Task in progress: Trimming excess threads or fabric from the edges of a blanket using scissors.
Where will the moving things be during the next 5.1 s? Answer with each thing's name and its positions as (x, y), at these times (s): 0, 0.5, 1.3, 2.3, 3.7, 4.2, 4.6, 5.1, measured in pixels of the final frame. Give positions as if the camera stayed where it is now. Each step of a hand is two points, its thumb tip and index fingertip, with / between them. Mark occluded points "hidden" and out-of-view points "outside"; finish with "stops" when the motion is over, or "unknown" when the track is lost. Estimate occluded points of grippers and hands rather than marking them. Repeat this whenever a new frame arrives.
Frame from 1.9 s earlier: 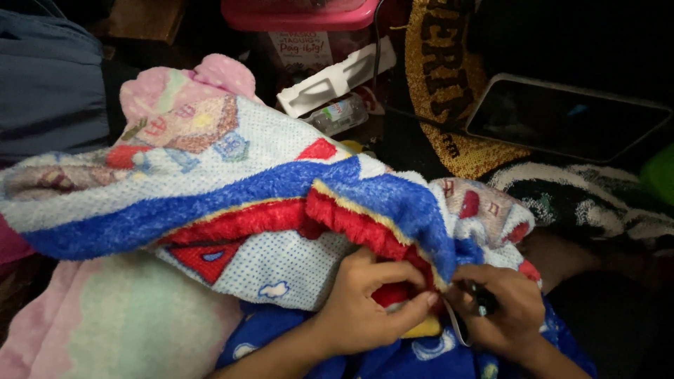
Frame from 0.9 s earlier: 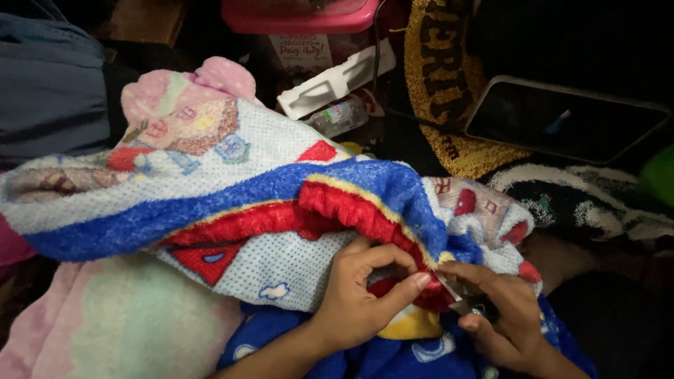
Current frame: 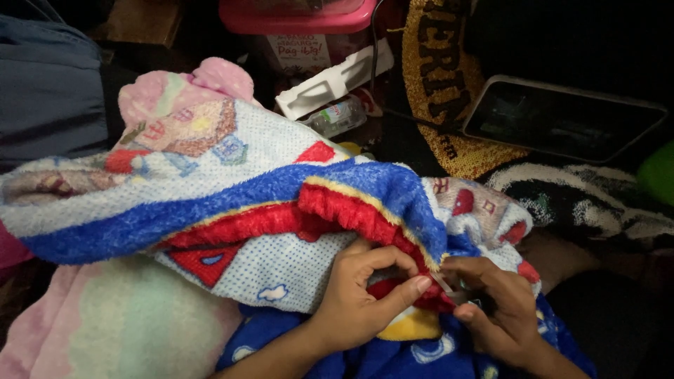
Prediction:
light blue thread snips: (468, 299) (465, 297) (463, 298) (458, 292) stops
left hand: (426, 279)/(417, 280) (425, 279)/(416, 280) (423, 275)/(415, 274) (415, 264)/(410, 269) stops
right hand: (461, 311)/(446, 268) (457, 309)/(444, 268) (458, 315)/(444, 272) (457, 301)/(445, 275) (441, 298)/(439, 263) stops

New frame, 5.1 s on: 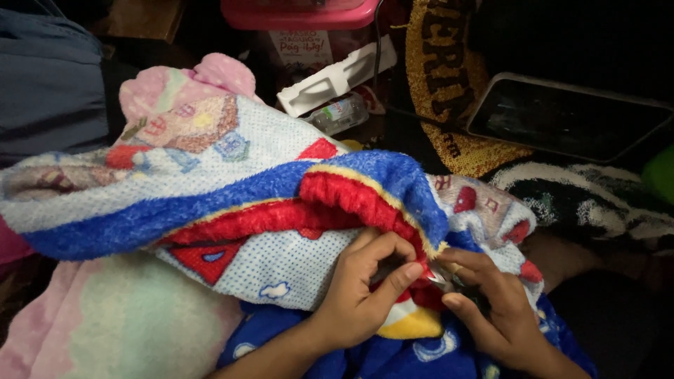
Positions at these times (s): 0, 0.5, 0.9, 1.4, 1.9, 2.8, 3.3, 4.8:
light blue thread snips: (460, 288) (459, 289) (460, 290) (458, 289) (460, 284) (467, 289) (485, 300) (594, 209)
left hand: (419, 265)/(415, 269) (418, 267)/(414, 272) (418, 265)/(413, 272) (419, 266)/(414, 273) (419, 267)/(415, 272) (420, 269)/(415, 271) (455, 326)/(437, 283) (438, 293)/(427, 284)
right hand: (448, 295)/(443, 259) (459, 299)/(444, 264) (461, 292)/(449, 289) (456, 285)/(439, 260) (451, 284)/(441, 261) (470, 293)/(449, 263) (453, 297)/(461, 284) (583, 175)/(592, 178)

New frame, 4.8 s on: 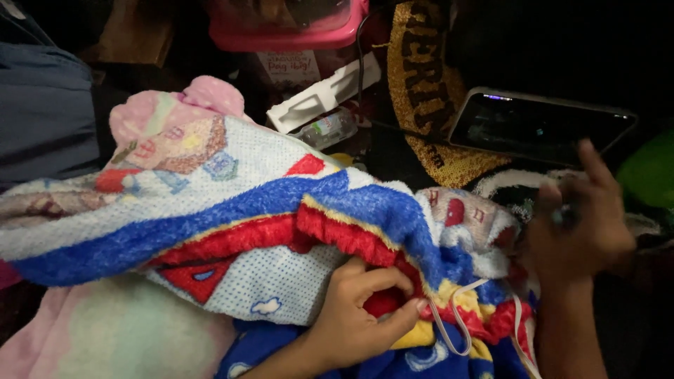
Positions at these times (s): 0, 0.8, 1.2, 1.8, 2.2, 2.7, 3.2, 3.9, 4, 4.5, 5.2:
light blue thread snips: (566, 214) (475, 294) (458, 335) (455, 306) (452, 302) (448, 296) (450, 293) (472, 306) (470, 309) (473, 305) (465, 328)
left hand: (422, 302)/(411, 294) (421, 295)/(412, 301) (411, 287)/(404, 286) (405, 281)/(401, 285) (404, 280)/(400, 284) (406, 284)/(406, 290) (409, 284)/(404, 287) (426, 314)/(415, 311) (437, 322)/(408, 309) (428, 308)/(410, 309) (416, 292)/(403, 293)
right hand: (552, 182)/(562, 185) (442, 284)/(438, 281) (464, 337)/(422, 295) (448, 312)/(425, 279) (441, 308)/(425, 273) (447, 297)/(427, 278) (442, 295)/(426, 275) (429, 314)/(445, 296) (430, 315)/(440, 296) (440, 308)/(444, 296) (457, 335)/(424, 293)

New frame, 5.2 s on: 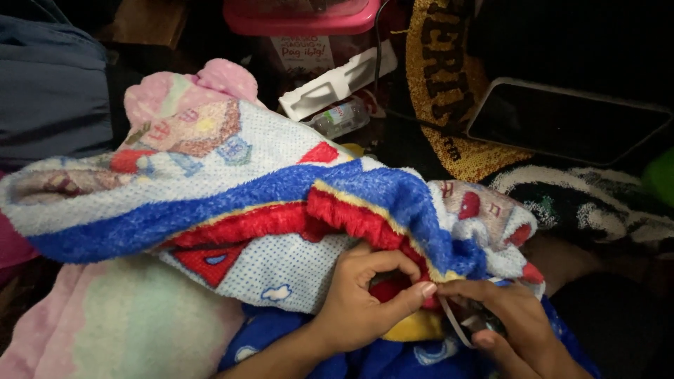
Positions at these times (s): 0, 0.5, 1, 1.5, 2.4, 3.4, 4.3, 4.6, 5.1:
light blue thread snips: (480, 324) (474, 307) (473, 305) (470, 303) (467, 300) (464, 289) (489, 300) (490, 300) (485, 296)
left hand: (431, 286)/(418, 286) (434, 285)/(419, 288) (429, 281)/(415, 282) (429, 284)/(417, 283) (430, 285)/(418, 281) (431, 285)/(421, 283) (445, 313)/(436, 310) (446, 310)/(424, 289) (438, 296)/(427, 287)
right hand: (472, 331)/(438, 287) (458, 307)/(441, 276) (458, 309)/(438, 269) (457, 311)/(440, 272) (454, 307)/(438, 273) (460, 296)/(442, 272) (454, 294)/(465, 295) (448, 304)/(458, 291) (462, 296)/(457, 280)

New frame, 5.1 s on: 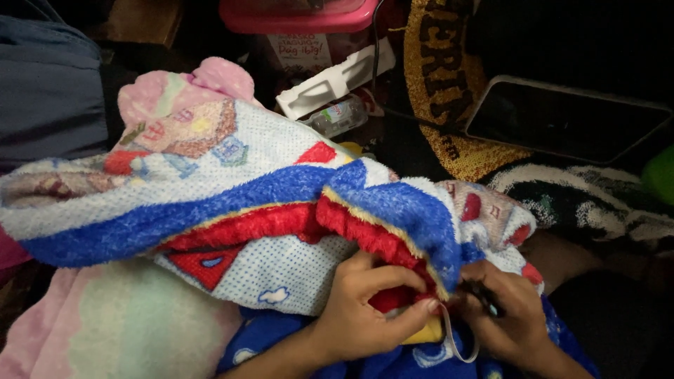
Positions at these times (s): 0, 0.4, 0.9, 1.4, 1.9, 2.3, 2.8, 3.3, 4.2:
light blue thread snips: (484, 298) (482, 335) (468, 306) (462, 303) (469, 305) (472, 304) (472, 302) (473, 301) (467, 303)
left hand: (437, 299)/(425, 290) (426, 288)/(415, 282) (422, 281)/(416, 270) stops
right hand: (461, 298)/(456, 281) (492, 353)/(448, 306) (459, 308)/(439, 271) (453, 308)/(441, 270) (454, 308)/(442, 271) (457, 306)/(439, 270) stops

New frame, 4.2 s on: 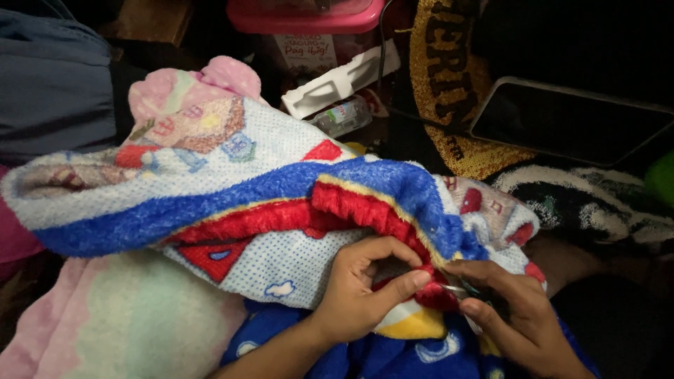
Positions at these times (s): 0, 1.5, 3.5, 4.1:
blue, white and red patterned fleece blanket: (300, 203) (300, 205) (314, 205) (296, 204)
light blue thread snips: (475, 295) (473, 287) (547, 194) (547, 194)
green plastic mug: (663, 182) (663, 182) (647, 324) outside
metal spoon: hidden hidden outside (486, 269)
left hand: (427, 276)/(420, 270) (431, 278)/(425, 275) outside/(487, 292) outside/(454, 264)
right hand: (462, 300)/(444, 266) (456, 290)/(445, 272) (604, 351)/(628, 285) (545, 222)/(531, 146)

